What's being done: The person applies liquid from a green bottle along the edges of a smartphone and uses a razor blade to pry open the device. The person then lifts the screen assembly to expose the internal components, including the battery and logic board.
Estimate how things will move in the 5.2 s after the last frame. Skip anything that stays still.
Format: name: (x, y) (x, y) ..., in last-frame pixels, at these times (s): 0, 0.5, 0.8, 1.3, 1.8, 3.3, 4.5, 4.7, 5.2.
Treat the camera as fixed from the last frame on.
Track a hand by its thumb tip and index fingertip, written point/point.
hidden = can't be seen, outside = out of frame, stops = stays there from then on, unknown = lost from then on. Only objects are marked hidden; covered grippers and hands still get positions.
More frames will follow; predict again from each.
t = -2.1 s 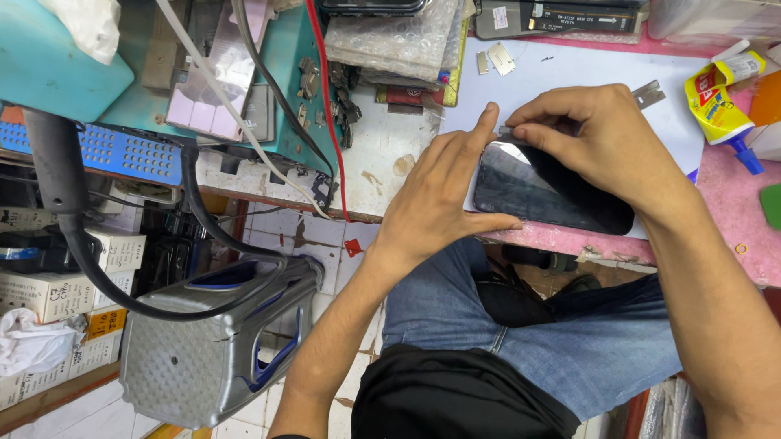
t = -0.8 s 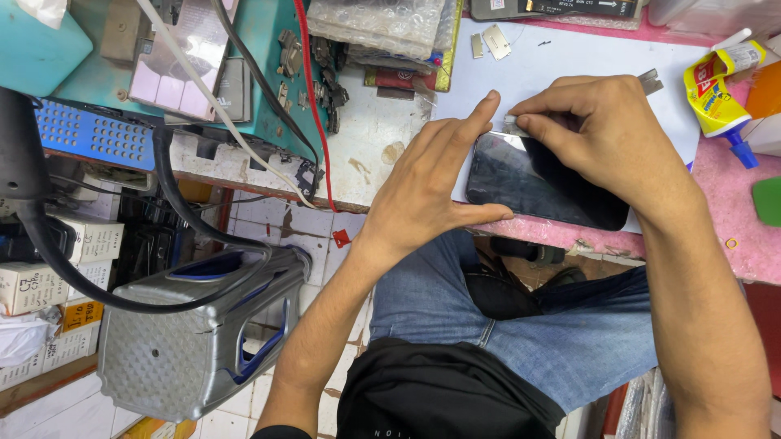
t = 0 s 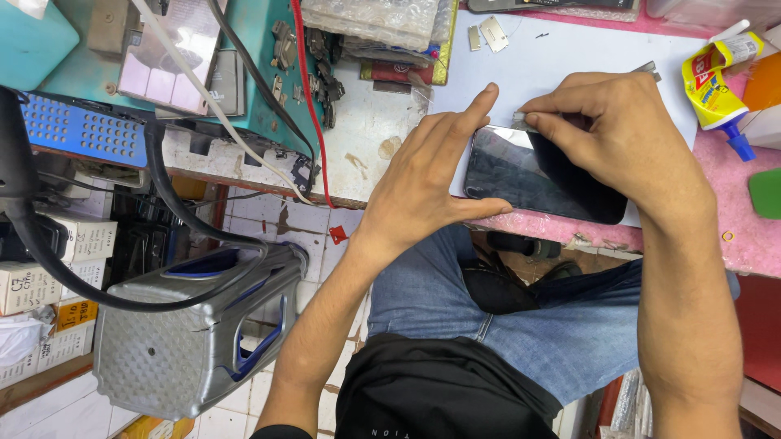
steel razor blade: (522, 121) (525, 126) (528, 129) (538, 121) (542, 126) (544, 128) (555, 131) (551, 133) (573, 125)
left hand: (508, 215)/(493, 88) (507, 213)/(497, 93) (509, 213)/(502, 96) (512, 215)/(509, 101) (511, 215)/(508, 100) (512, 221)/(504, 94) stops
right hand: (536, 119)/(528, 107) (542, 131)/(540, 114) (545, 134)/(543, 118) (555, 122)/(556, 109) (557, 126)/(557, 114) (548, 130)/(561, 122) (569, 137)/(567, 123) (569, 137)/(564, 119) (589, 127)/(587, 117)

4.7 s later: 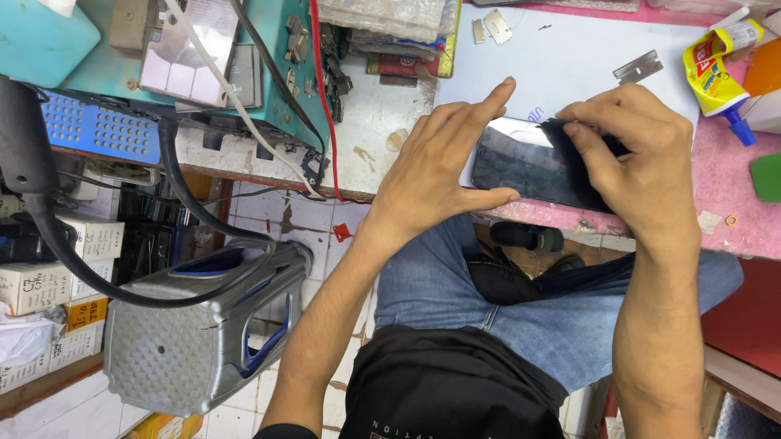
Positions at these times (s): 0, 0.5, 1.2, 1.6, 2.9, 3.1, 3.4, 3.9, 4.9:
steel razor blade: (555, 123) (576, 115) (569, 125) (568, 124) (568, 124) (570, 120) (572, 122) (580, 126) (580, 126)
green squeeze bottle: (766, 178) (766, 178) (766, 178) (766, 178) (766, 178) (766, 178) (766, 178) (766, 178) (667, 197)
right hand: (572, 128)/(567, 109) (592, 118)/(590, 107) (586, 131)/(583, 122) (585, 131)/(581, 121) (582, 128)/(579, 118) (582, 125)/(578, 108) (580, 129)/(580, 112) (633, 163)/(659, 148) (647, 215)/(646, 180)

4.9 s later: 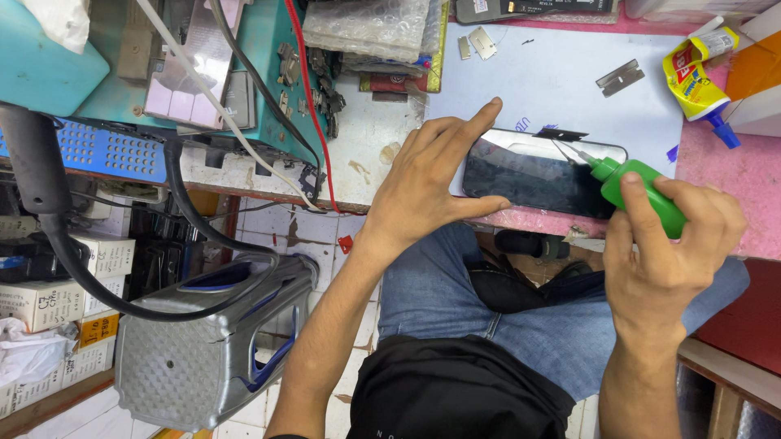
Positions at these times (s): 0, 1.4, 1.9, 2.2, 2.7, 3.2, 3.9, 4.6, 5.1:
steel razor blade: (561, 134) (561, 134) (548, 130) (548, 128) (546, 132) (577, 120) (571, 134) stops
green squeeze bottle: (644, 200) (763, 207) stops
right hand: (632, 218)/(625, 184) (756, 251)/(767, 238) (552, 132)/(550, 120) (556, 125)/(555, 114) (561, 136)/(558, 122) (587, 117)/(588, 111) (587, 137)/(576, 120) (576, 142)/(574, 132) (578, 136)/(578, 125)

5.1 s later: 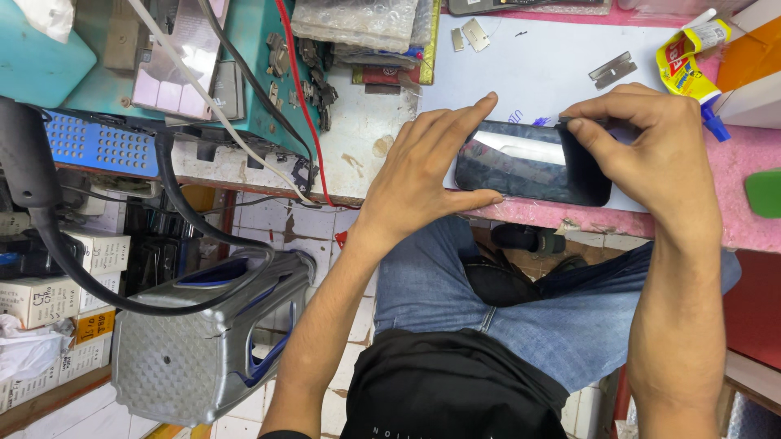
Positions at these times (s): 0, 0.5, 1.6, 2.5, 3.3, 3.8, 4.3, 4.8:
steel razor blade: (565, 121) (563, 118) (597, 124) (605, 125) (607, 125) (611, 127) (611, 163) (610, 172)
left hand: (499, 204)/(491, 96) (498, 205)/(490, 98) (499, 208)/(490, 101) (495, 208)/(492, 105) (491, 207)/(494, 118) (488, 207)/(492, 128) (490, 202)/(491, 115) (495, 204)/(492, 119)
right hand: (573, 125)/(573, 113) (572, 121)/(568, 111) (611, 128)/(600, 116) (624, 127)/(613, 113) (623, 126)/(618, 114) (617, 127)/(608, 105) (607, 167)/(620, 156) (608, 171)/(611, 165)

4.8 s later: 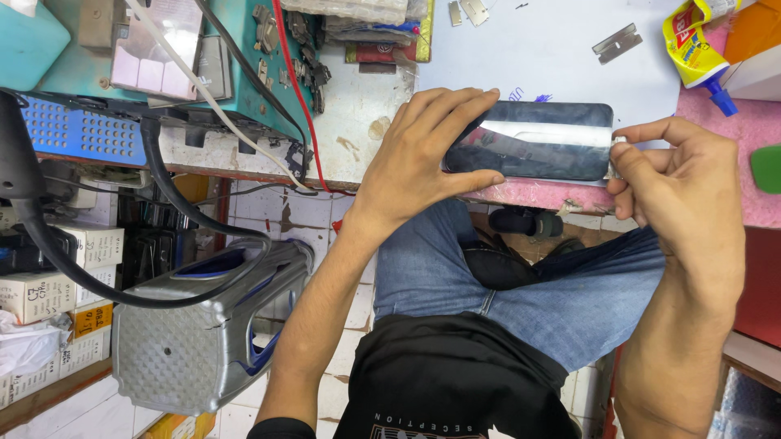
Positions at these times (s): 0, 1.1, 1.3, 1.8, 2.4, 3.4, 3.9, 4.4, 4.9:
black smartphone: (528, 140) (595, 97) (624, 50) (585, 59) (584, 69) (567, 76) (562, 78) (570, 76) (564, 79)
steel razor blade: (616, 149) (682, 149) (692, 127) (684, 79) (665, 74) (594, 110) (583, 111) (601, 110) (593, 114)
left hand: (497, 184)/(494, 94) (582, 146)/(674, 17) (629, 105)/outside (619, 95)/(625, 33) (618, 102)/(641, 60) (583, 55)/(573, 62) (599, 60)/(585, 61) (606, 51)/(590, 56) (633, 95)/(596, 72)
right hand: (615, 147)/(617, 142) (690, 142)/(704, 126) (700, 120)/(715, 104) (675, 95)/(713, 82) (662, 77)/(676, 74) (597, 106)/(613, 105) (594, 111)/(601, 110) (605, 109)/(622, 109) (608, 108)/(614, 102)

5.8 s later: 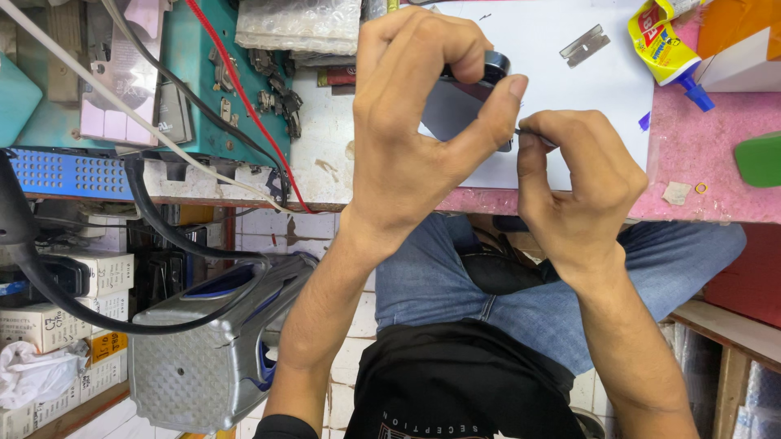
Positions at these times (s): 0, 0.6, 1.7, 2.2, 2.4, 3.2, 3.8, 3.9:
black smartphone: (464, 98) (447, 106) (446, 105) (464, 99) (585, 74) (562, 119) (522, 118) (522, 117)
steel razor blade: (525, 133) (511, 139) (519, 143) (590, 110) hidden hidden (585, 107) (585, 107)
left hand: (515, 82)/(477, 75) (481, 94)/(443, 87) (453, 107)/(414, 91) (496, 106)/(469, 78) (613, 149)/(657, 92) (573, 185)/(643, 155) (519, 179)/(566, 168) (516, 180)/(561, 170)
right hand: (530, 134)/(534, 126) (520, 136)/(520, 133) (523, 147)/(526, 142) (583, 147)/(603, 107) (719, 183)/(637, 113) (596, 220)/(617, 180) (546, 210)/(604, 163) (546, 210)/(596, 161)

